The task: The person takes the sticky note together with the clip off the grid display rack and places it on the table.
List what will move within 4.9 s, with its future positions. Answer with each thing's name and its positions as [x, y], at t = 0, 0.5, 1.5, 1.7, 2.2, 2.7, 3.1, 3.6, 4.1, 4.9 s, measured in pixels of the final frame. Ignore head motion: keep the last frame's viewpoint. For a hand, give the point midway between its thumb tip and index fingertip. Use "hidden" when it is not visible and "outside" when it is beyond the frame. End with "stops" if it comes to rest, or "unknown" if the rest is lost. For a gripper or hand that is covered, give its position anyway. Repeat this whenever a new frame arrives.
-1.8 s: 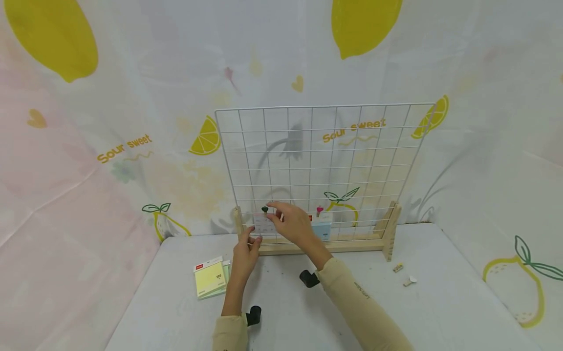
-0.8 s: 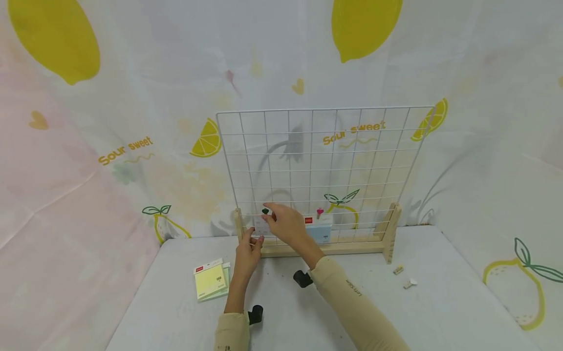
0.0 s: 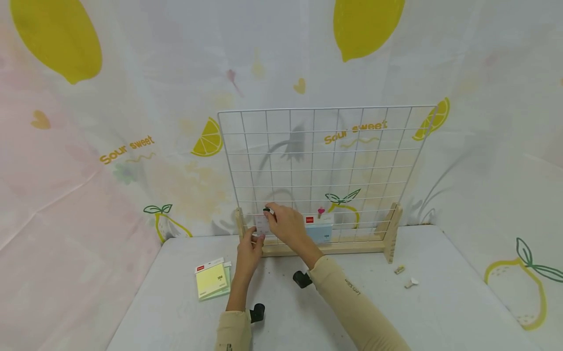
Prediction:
wooden clip with green decoration: [267, 211] [268, 211] [268, 211] [268, 211] [269, 210] [270, 209] [273, 209] [274, 210] [276, 211] [285, 215]
left hand: [255, 232] [255, 234] [253, 235] [253, 235] [252, 235] [251, 236] [249, 236] [247, 237] [246, 238] [242, 240]
right hand: [260, 211] [261, 211] [261, 212] [262, 212] [262, 209] [263, 209] [265, 209] [265, 210] [268, 212] [278, 218]

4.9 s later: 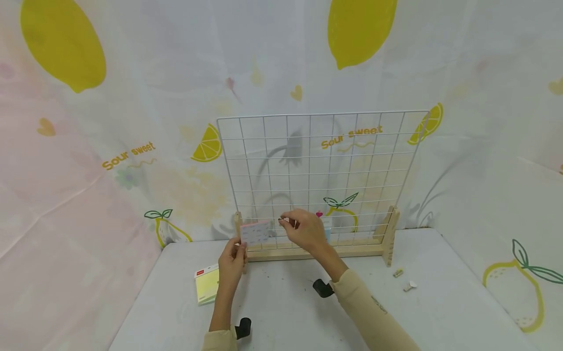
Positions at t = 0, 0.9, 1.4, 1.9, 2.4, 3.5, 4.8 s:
pink patterned sticky note pad: [254, 233] [247, 239] [241, 243] [236, 247] [233, 252] [227, 260] [222, 267]
wooden clip with green decoration: [283, 218] [292, 226] [299, 230] [306, 233] [314, 236] [339, 243] [373, 254]
left hand: [241, 243] [233, 249] [227, 253] [221, 257] [218, 262] [209, 268] [203, 273]
right hand: [276, 221] [284, 229] [292, 232] [298, 236] [307, 240] [331, 247] [368, 256]

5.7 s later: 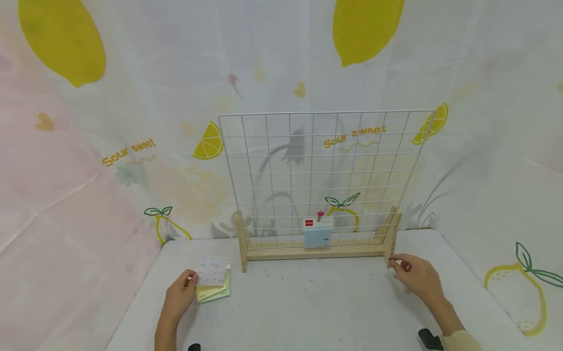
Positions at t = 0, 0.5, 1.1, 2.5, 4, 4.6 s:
wooden clip with green decoration: [393, 260] [398, 266] [399, 271] hidden hidden hidden
left hand: [191, 278] [189, 281] [193, 286] [209, 271] [248, 257] [258, 255]
right hand: [388, 262] [391, 267] [393, 273] [385, 254] [358, 229] [346, 223]

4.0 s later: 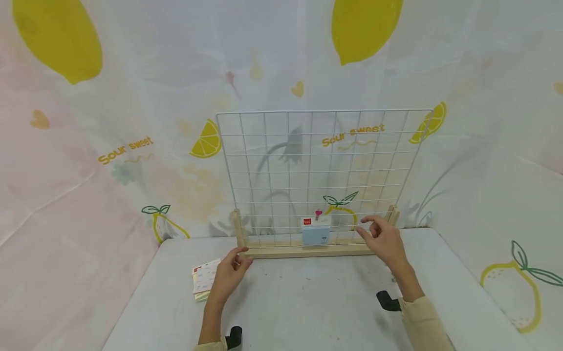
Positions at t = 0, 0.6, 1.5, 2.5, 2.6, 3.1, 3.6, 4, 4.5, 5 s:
left hand: [246, 255] [257, 253] [272, 247] [284, 245] [285, 245] [292, 244] [296, 241] [299, 241] stops
right hand: [356, 227] [344, 221] [331, 217] [318, 214] [317, 214] [312, 213] stops

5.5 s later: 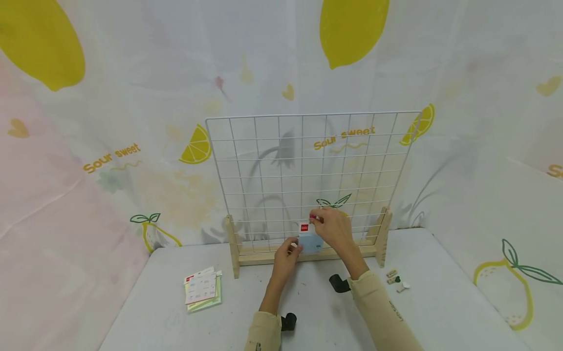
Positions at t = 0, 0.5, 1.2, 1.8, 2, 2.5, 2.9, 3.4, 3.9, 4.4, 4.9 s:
blue sticky note pad: [310, 238] [309, 237] [306, 237] [306, 237] [306, 238] [304, 238] [300, 240] [297, 245] [292, 247] [283, 251] [269, 255]
wooden clip with pink decoration: [313, 216] [313, 217] [312, 215] [314, 217] [316, 218] [319, 220] [323, 223] [327, 226] [329, 229] [334, 233] [339, 238]
left hand: [297, 246] [296, 244] [294, 243] [293, 245] [293, 245] [290, 246] [286, 248] [281, 252] [277, 253] [268, 257] [254, 262]
right hand: [306, 219] [306, 219] [305, 217] [307, 218] [308, 219] [311, 222] [315, 226] [319, 229] [322, 232] [325, 236] [331, 240]

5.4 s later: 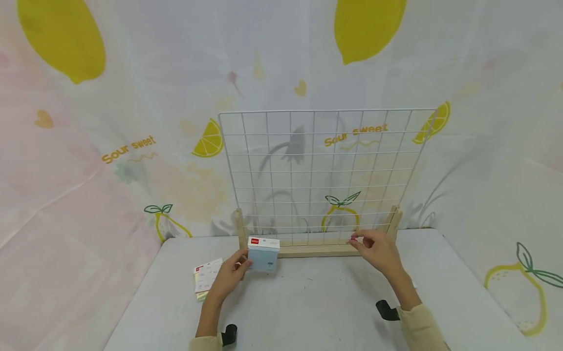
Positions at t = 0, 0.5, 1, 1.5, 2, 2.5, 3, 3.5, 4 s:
blue sticky note pad: [263, 253] [249, 259] [233, 263] [220, 266] [211, 272] [206, 275] [205, 277] stops
wooden clip with pink decoration: [355, 240] [362, 243] [369, 247] [379, 249] [388, 255] [397, 260] [402, 265] [405, 269] [407, 272]
left hand: [247, 259] [233, 264] [218, 268] [204, 272] [195, 278] [189, 281] [187, 284] [186, 290] [186, 292]
right hand: [347, 242] [354, 245] [362, 248] [371, 252] [381, 257] [391, 261] [396, 266] [398, 270] [401, 272]

